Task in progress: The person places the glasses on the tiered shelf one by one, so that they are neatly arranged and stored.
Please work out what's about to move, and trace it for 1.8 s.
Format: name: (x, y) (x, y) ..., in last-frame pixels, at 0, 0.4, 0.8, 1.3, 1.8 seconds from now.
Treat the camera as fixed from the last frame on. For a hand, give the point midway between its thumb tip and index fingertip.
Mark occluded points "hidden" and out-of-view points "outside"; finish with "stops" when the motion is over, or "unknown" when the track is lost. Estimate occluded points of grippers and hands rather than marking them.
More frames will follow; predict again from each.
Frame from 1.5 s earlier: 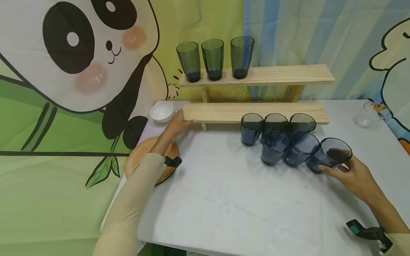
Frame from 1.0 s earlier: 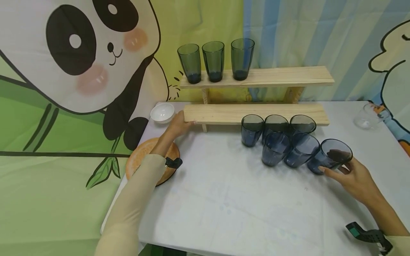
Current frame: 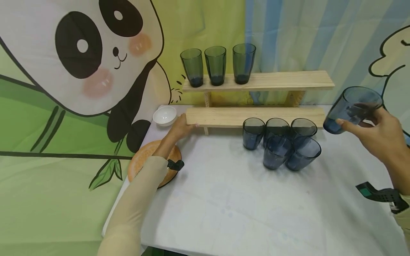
tall blue glass: (351, 110) (325, 76) (296, 65) (275, 63) hidden
right hand: (347, 110) (321, 79) (291, 68) (271, 63) unknown

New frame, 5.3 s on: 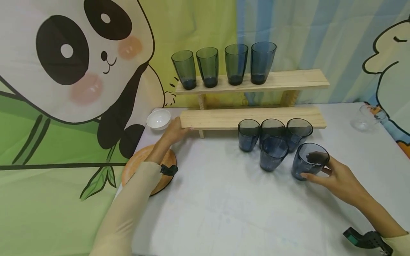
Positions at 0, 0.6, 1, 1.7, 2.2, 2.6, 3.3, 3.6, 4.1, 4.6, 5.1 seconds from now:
tall blue glass: (309, 161) (361, 115) (340, 73) (309, 58) (300, 59) stops
short blue glass: (297, 134) (297, 134) (297, 134) (297, 134) (297, 134) (297, 134) (297, 134) (298, 134) (299, 134) (308, 131) (302, 98)
right hand: (308, 166) (355, 116) (336, 75) (305, 58) (297, 57) (304, 58) (304, 118) (301, 131) (297, 135) (309, 130) (300, 96)

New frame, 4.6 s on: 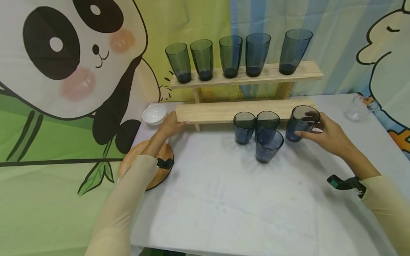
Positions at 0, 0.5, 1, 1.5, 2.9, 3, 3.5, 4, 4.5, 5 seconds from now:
short blue glass: (302, 123) (296, 90) (233, 84) (205, 89) (184, 99) stops
right hand: (303, 122) (294, 89) (231, 86) (203, 85) (183, 96) (183, 96) (198, 99) (263, 113) (269, 146) (265, 149)

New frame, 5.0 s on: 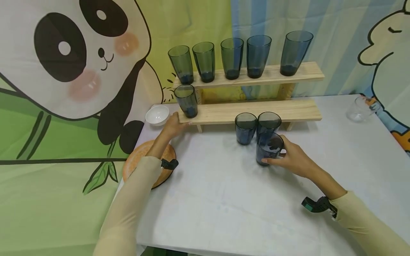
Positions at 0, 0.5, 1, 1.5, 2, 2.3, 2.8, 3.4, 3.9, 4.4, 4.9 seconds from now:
short blue glass: (269, 149) (263, 159) (255, 164) (234, 99) (213, 93) (210, 96) stops
short blue glass: (268, 125) (268, 125) (268, 125) (268, 125) (268, 125) (268, 125) (268, 125) (268, 125) (268, 125) (266, 127) (281, 123)
right hand: (266, 149) (260, 161) (252, 165) (229, 99) (214, 87) (211, 89) (210, 94) (238, 90) (269, 111) (267, 126) (281, 121)

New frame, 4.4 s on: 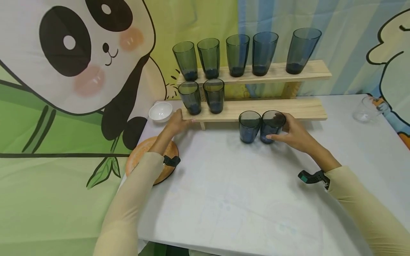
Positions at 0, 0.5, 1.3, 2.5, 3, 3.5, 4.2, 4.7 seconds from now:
short blue glass: (272, 127) (287, 123) (261, 88) (238, 96) stops
short blue glass: (249, 127) (249, 127) (249, 127) (249, 127) (249, 127) (249, 130) (265, 141) (287, 102)
right hand: (271, 124) (286, 120) (261, 82) (246, 97) (247, 123) (247, 127) (264, 140) (285, 102)

